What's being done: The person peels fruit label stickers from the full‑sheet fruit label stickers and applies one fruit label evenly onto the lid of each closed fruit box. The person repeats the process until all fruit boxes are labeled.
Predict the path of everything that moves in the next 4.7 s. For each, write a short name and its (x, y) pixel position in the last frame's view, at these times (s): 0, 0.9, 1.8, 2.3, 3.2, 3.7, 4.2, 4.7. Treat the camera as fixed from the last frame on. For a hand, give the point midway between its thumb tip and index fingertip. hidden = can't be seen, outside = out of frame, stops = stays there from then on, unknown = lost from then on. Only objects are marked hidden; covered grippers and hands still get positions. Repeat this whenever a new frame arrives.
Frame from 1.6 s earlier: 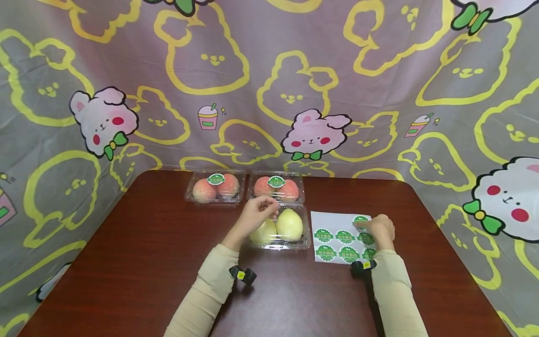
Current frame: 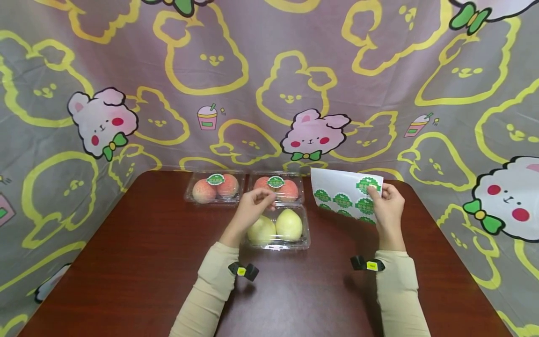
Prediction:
white sheet of green fruit labels: (347, 196) (318, 184) (284, 189) (277, 197) (273, 212) stops
green fruit label sticker: (368, 186) (343, 179) (308, 184) (300, 186) (296, 193) stops
left hand: (275, 197) (279, 193) (289, 183) (290, 184) (287, 192) stops
right hand: (371, 187) (346, 179) (311, 183) (301, 184) (294, 191) (294, 190) (297, 191) (304, 192)

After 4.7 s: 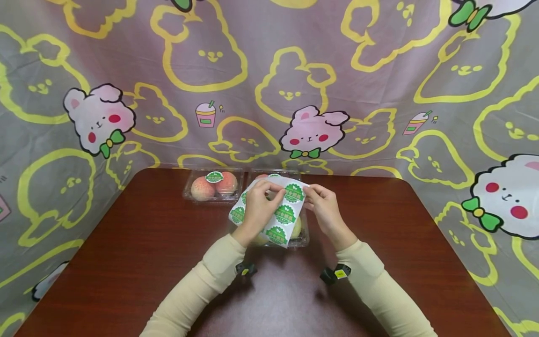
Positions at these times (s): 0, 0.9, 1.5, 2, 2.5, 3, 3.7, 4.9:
white sheet of green fruit labels: (269, 210) (265, 209) (265, 214) (262, 210) (262, 210) (255, 216) (223, 223) (184, 225)
green fruit label sticker: (293, 193) (292, 196) (293, 197) (292, 196) (288, 192) (272, 181) (255, 175) (249, 174)
left hand: (283, 191) (283, 194) (283, 196) (282, 198) (278, 197) (261, 187) (244, 181) (237, 180)
right hand: (302, 189) (303, 191) (301, 190) (300, 189) (298, 190) (284, 195) (249, 204) (226, 205)

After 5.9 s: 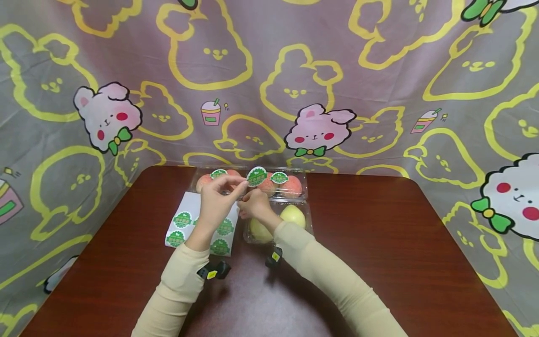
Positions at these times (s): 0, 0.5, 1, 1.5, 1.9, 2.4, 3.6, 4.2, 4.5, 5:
white sheet of green fruit labels: (201, 225) (200, 227) (199, 235) stops
green fruit label sticker: (257, 176) (260, 178) (265, 182) (268, 185) (272, 191) (279, 197) (281, 205) (281, 213) stops
left hand: (245, 182) (249, 183) (256, 184) (259, 186) (263, 191) (269, 197) (272, 205) (272, 212) stops
right hand: (238, 205) (239, 208) (256, 200) (270, 196) (280, 196) (287, 198) (300, 200) (309, 205) (310, 211) (310, 212)

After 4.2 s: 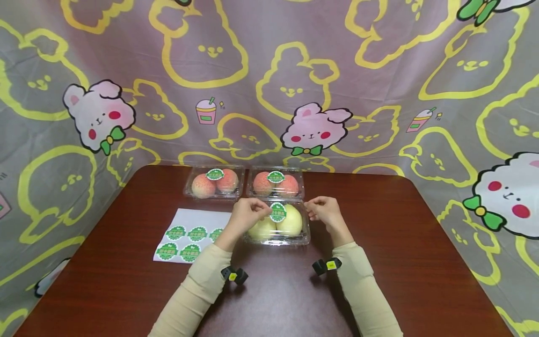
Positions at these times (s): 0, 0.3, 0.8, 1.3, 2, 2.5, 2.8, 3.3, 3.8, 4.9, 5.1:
left hand: (269, 212) (269, 214) (267, 213) (267, 212) (268, 213) (263, 209) (279, 218) (283, 222) (279, 225) (266, 217) (261, 213)

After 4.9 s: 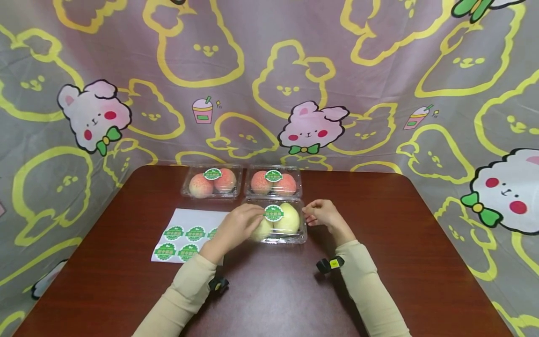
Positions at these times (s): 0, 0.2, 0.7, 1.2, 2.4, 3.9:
green fruit label sticker: (274, 213) (274, 213) (274, 213) (274, 213) (282, 214) (309, 215)
clear plastic box of yellow pears: (274, 222) (274, 222) (274, 222) (274, 222) (281, 223) (307, 223)
left hand: (264, 216) (258, 212) (243, 208) (238, 213) (249, 219) (275, 228)
right hand: (304, 211) (304, 214) (303, 219) (304, 222) (311, 225) (338, 226)

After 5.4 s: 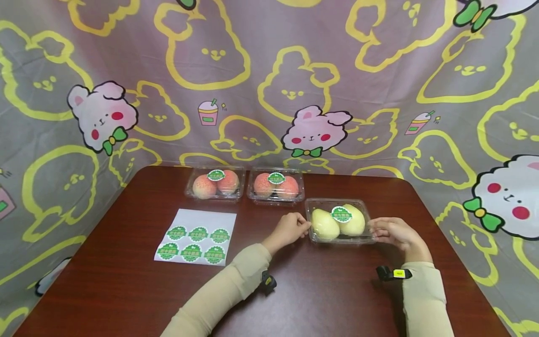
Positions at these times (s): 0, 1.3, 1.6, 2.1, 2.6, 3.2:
green fruit label sticker: (341, 214) (342, 209) (341, 206) (341, 199) (341, 193) (341, 185)
clear plastic box of yellow pears: (339, 222) (340, 218) (340, 214) (339, 207) (339, 201) (339, 193)
left hand: (309, 227) (314, 232) (313, 228) (313, 221) (316, 215) (317, 206)
right hand: (368, 225) (374, 227) (371, 224) (370, 217) (370, 209) (368, 201)

